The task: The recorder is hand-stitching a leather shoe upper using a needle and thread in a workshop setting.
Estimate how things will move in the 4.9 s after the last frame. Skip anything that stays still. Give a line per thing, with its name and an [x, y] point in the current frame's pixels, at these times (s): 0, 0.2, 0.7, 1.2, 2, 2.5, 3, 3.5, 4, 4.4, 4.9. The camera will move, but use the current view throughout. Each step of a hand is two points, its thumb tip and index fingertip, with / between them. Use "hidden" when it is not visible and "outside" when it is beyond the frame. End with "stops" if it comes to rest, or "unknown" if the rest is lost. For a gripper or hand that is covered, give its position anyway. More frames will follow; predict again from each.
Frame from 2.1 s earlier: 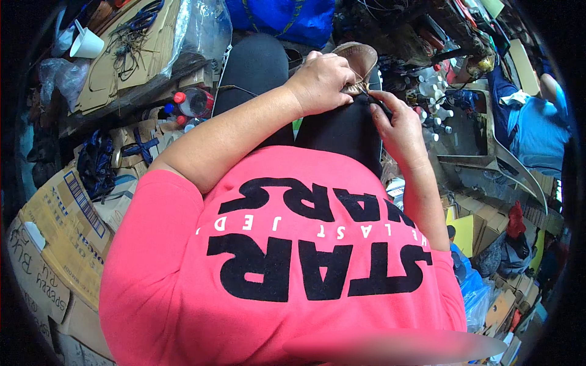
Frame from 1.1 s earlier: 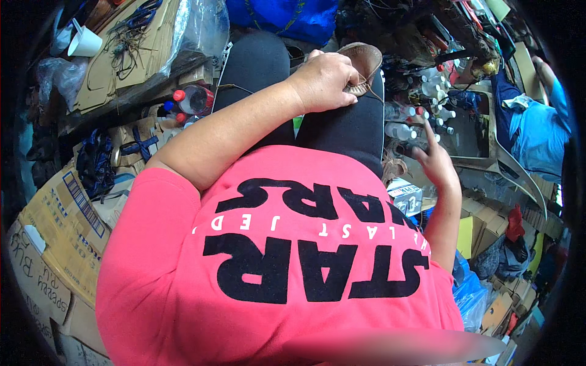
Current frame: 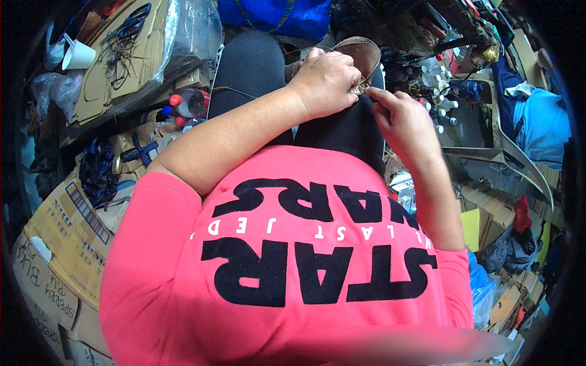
brown leather shoe upper: [357, 60] [352, 57] [350, 60] [352, 62] [351, 58] [351, 55] [340, 53] [331, 65] [331, 65] [331, 65] [347, 67]
dark-handled awl: [381, 106] [385, 107] [395, 109] [383, 104] [374, 102] [375, 105] [377, 108] [393, 112] outside [124, 13] [110, 21]
long tan stitching thread: [366, 85] [366, 86] [367, 87] [363, 84] [363, 84] [363, 84] [363, 84] [363, 84] [367, 85] [388, 94] [413, 128]
left hand: [354, 96]/[350, 85] [351, 98]/[349, 86] [347, 93]/[343, 79] [349, 95]/[344, 79] [350, 89]/[345, 75] [351, 93]/[346, 82] [347, 86]/[338, 77] [367, 121]/[364, 78] outside [120, 20]/[116, 14] [326, 95]/[334, 68]
right hand: [378, 106]/[373, 93] [374, 91]/[365, 85] [387, 112]/[380, 95] [374, 105]/[370, 91] [368, 101]/[366, 85] [371, 82]/[360, 78] [379, 110]/[372, 92] [404, 91]/[400, 75] [365, 91]/[370, 75] [427, 114]/[424, 117] [487, 200]/[487, 205]

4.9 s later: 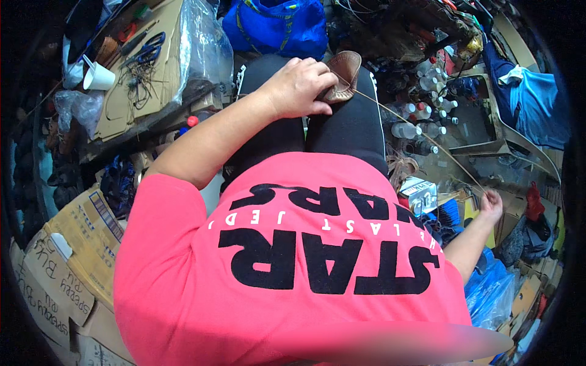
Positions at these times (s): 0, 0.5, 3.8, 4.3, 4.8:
brown leather shoe upper: [340, 79] [339, 80] [325, 116] stops
long tan stitching thread: [417, 134] [443, 154] [287, 155] [295, 133] [272, 99]
left hand: [327, 107]/[331, 82] [330, 105]/[322, 86] [329, 37]/[321, 60] unknown
right hand: [497, 193]/[497, 198] [529, 289]/[526, 295] [347, 99]/[336, 96] [371, 87]/[362, 89] [375, 68]/[352, 70]

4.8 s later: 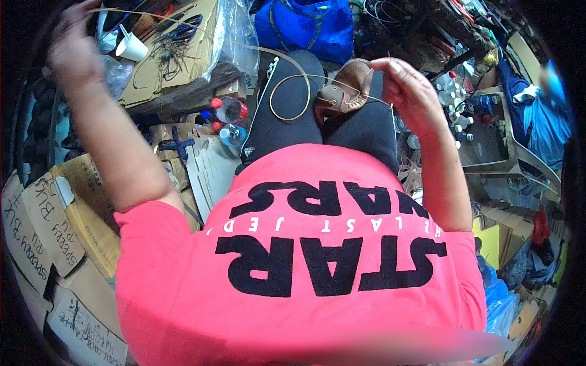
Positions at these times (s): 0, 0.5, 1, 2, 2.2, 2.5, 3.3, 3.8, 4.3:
long tan stitching thread: [298, 82] [362, 91] [370, 97] [368, 91] [367, 91] [366, 91] [367, 92] [367, 89] [359, 93]
right hand: [395, 63]/[373, 64] [378, 85]/[364, 95] [388, 108]/[378, 117] [381, 102]/[377, 95] [380, 101]/[376, 94] [377, 101]/[374, 94] [384, 103]/[372, 94] [380, 101]/[371, 93] [377, 111]/[370, 97]

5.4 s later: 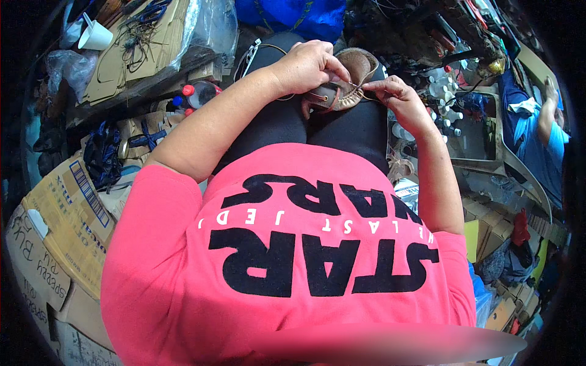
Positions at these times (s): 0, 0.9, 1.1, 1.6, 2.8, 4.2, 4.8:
long tan stitching thread: [355, 89] [355, 87] [355, 85] [354, 84] [335, 74] [336, 77] [357, 84]
left hand: [331, 77]/[346, 77] [335, 83]/[347, 79] [342, 82]/[348, 76] [337, 80]/[331, 74] [281, 53]/[281, 51] [284, 66]/[281, 66] [326, 60]/[335, 30]
right hand: [378, 95]/[365, 87] [370, 101]/[363, 86] [366, 97]/[362, 82] [370, 90]/[372, 89] [409, 99]/[408, 99] [379, 93]/[379, 99] [403, 96]/[400, 85]

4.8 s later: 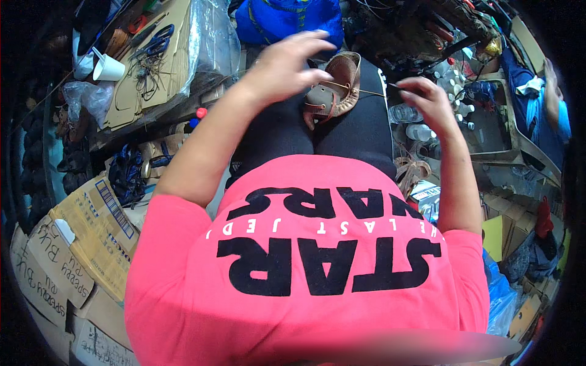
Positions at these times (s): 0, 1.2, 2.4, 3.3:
brown leather shoe upper: [334, 90] [337, 93] [335, 88] [347, 83]
long tan stitching thread: [359, 91] [355, 92] [354, 86] [345, 81]
left hand: [320, 71]/[324, 41] [347, 92]/[356, 86] [277, 15]/[286, 36] [333, 117]/[331, 96]
right hand: [405, 96]/[400, 85] [373, 100]/[362, 94] [420, 69]/[408, 72] [364, 76]/[364, 60]

